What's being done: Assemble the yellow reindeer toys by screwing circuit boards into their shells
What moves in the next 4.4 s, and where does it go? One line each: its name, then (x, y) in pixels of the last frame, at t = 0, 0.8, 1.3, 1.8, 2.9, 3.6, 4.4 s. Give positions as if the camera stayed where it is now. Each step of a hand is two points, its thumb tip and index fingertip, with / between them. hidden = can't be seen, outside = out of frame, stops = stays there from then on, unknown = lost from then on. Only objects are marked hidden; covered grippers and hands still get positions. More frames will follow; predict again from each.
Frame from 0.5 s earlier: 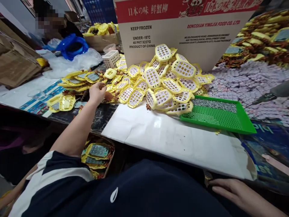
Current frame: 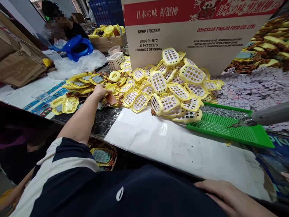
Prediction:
yellow back shell with brown antlers: (107, 92) (158, 114) (172, 134) (171, 136) (169, 130) (171, 132) (172, 141)
green and brown circuit board: hidden (165, 142) (188, 158) (191, 159) (162, 135) (168, 139) (169, 149)
small round black speaker: hidden (174, 154) (206, 159) (203, 152) (178, 136) (179, 137) (180, 143)
left hand: (113, 92)/(108, 89) (157, 117)/(154, 109) (174, 133)/(167, 127) (189, 178)/(192, 156) (154, 136)/(158, 135) (161, 135)/(160, 136) (162, 145)/(162, 148)
right hand: (202, 190)/(192, 186) (178, 138)/(170, 132) (197, 157)/(194, 152) (202, 154)/(199, 149) (180, 136)/(178, 138) (179, 137)/(176, 135) (180, 140)/(179, 144)

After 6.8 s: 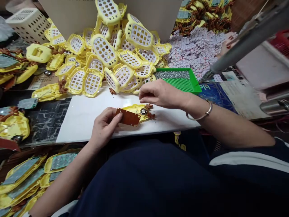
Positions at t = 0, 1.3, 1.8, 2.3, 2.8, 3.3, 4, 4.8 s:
green and brown circuit board: (128, 118) (136, 120) (137, 119) (134, 115) (150, 100) (153, 99) (151, 103) (144, 104)
left hand: (124, 114)/(120, 122) (131, 118)/(134, 114) (132, 118)/(134, 114) (130, 111)/(126, 121) (143, 116)/(143, 110) (146, 116)/(144, 115) (144, 113)/(142, 117) (142, 118)/(142, 115)
right hand: (140, 102)/(141, 102) (143, 109)/(145, 112) (142, 110)/(145, 113) (136, 117)/(137, 106) (153, 100)/(156, 104) (155, 97)/(155, 99) (152, 102)/(156, 104) (145, 102)/(149, 104)

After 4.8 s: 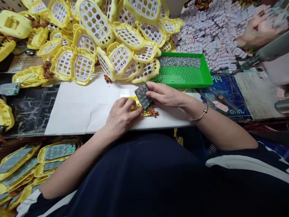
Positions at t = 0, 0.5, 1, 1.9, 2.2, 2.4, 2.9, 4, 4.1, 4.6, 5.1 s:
yellow back shell with brown antlers: (137, 106) (137, 107) (137, 109) (141, 112) (141, 113) (141, 112) (141, 113) (148, 111) (149, 110) (163, 108) (164, 108)
green and brown circuit board: (144, 96) (141, 98) (140, 99) (141, 110) (142, 112) (141, 112) (142, 112) (147, 110) (150, 110) (164, 108) (164, 107)
gray electric screwdriver: (275, 48) (275, 48) (275, 48) (275, 48) (275, 48) (275, 48) (275, 48) (275, 48) (275, 48) outside outside
left hand: (141, 112)/(141, 109) (142, 113)/(141, 111) (135, 116)/(135, 105) (145, 120)/(125, 87) (146, 120)/(125, 88) (147, 121)/(125, 89) (146, 121)/(126, 89) (145, 115)/(146, 114) (146, 117)/(147, 117) (160, 113)/(163, 112) (160, 113)/(162, 112)
right hand: (145, 94)/(149, 96) (141, 95)/(146, 97) (140, 96)/(142, 97) (138, 106)/(135, 103) (139, 107)/(136, 107) stops

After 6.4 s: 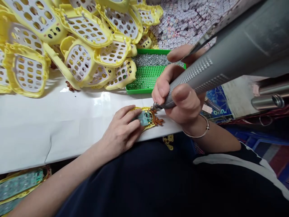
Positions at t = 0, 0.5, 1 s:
left hand: (141, 127)/(140, 129) (142, 126)/(141, 128) (135, 128)/(138, 120)
right hand: (173, 87)/(167, 63) (153, 98)/(158, 86) (250, 2)/outside

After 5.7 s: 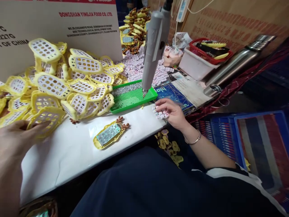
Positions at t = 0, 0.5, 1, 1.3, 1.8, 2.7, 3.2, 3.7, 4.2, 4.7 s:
yellow front shell with keypad holes: hidden outside (108, 132) (106, 134) (95, 136) (95, 134) (87, 134) (95, 133) (94, 134) (92, 135)
white rubber keypad: (160, 112) (145, 119) (120, 128) (107, 132) (94, 134) (96, 132) (87, 132) (94, 132) (94, 133) (92, 134)
small yellow button piece: hidden hidden hidden hidden hidden (143, 111) (128, 121) (98, 142) (96, 146) (95, 146)
right hand: (155, 114)/(155, 112) (143, 119)/(140, 121) (118, 121)/(115, 125) (104, 127)/(104, 126) (120, 123)/(111, 122) (143, 111)/(142, 111) (148, 111)/(149, 111) (101, 142)/(99, 141) (98, 153)/(97, 148) (104, 149)/(97, 149)

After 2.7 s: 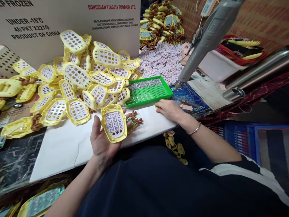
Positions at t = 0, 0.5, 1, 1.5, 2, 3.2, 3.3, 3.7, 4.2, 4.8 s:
yellow back shell with brown antlers: (130, 124) (130, 124) (130, 124) (130, 124) (130, 124) (139, 126) (138, 125) (135, 122) (118, 126) (116, 129)
green and brown circuit board: (129, 124) (129, 124) hidden hidden hidden (140, 126) (140, 125) (133, 121) hidden hidden
yellow front shell with keypad holes: (114, 124) (106, 123) (113, 123) (112, 124) (110, 125) (122, 135) (123, 134) (122, 132) (108, 131) (111, 133)
white rubber keypad: (114, 122) (106, 121) (112, 122) (112, 123) (110, 124) (122, 133) (123, 133) (121, 130) hidden hidden
small yellow button piece: (157, 108) (144, 116) (118, 132) (114, 135) (113, 135) (126, 144) (126, 143) (126, 142) hidden hidden
left hand: (96, 113)/(113, 105) (86, 115)/(105, 105) (100, 117)/(114, 106) (100, 119)/(112, 109) (97, 119)/(110, 109) (116, 123)/(122, 112) (117, 122)/(125, 112) (108, 120)/(120, 111) (101, 128)/(115, 114) (105, 132)/(116, 114)
right hand: (157, 109)/(155, 108) (162, 109)/(163, 109) (121, 131)/(119, 131) (116, 141)/(114, 137) (121, 139)/(115, 138) (143, 121)/(136, 119) (143, 123)/(137, 118) (137, 123)/(135, 113) (116, 140)/(114, 114) (117, 147)/(111, 118)

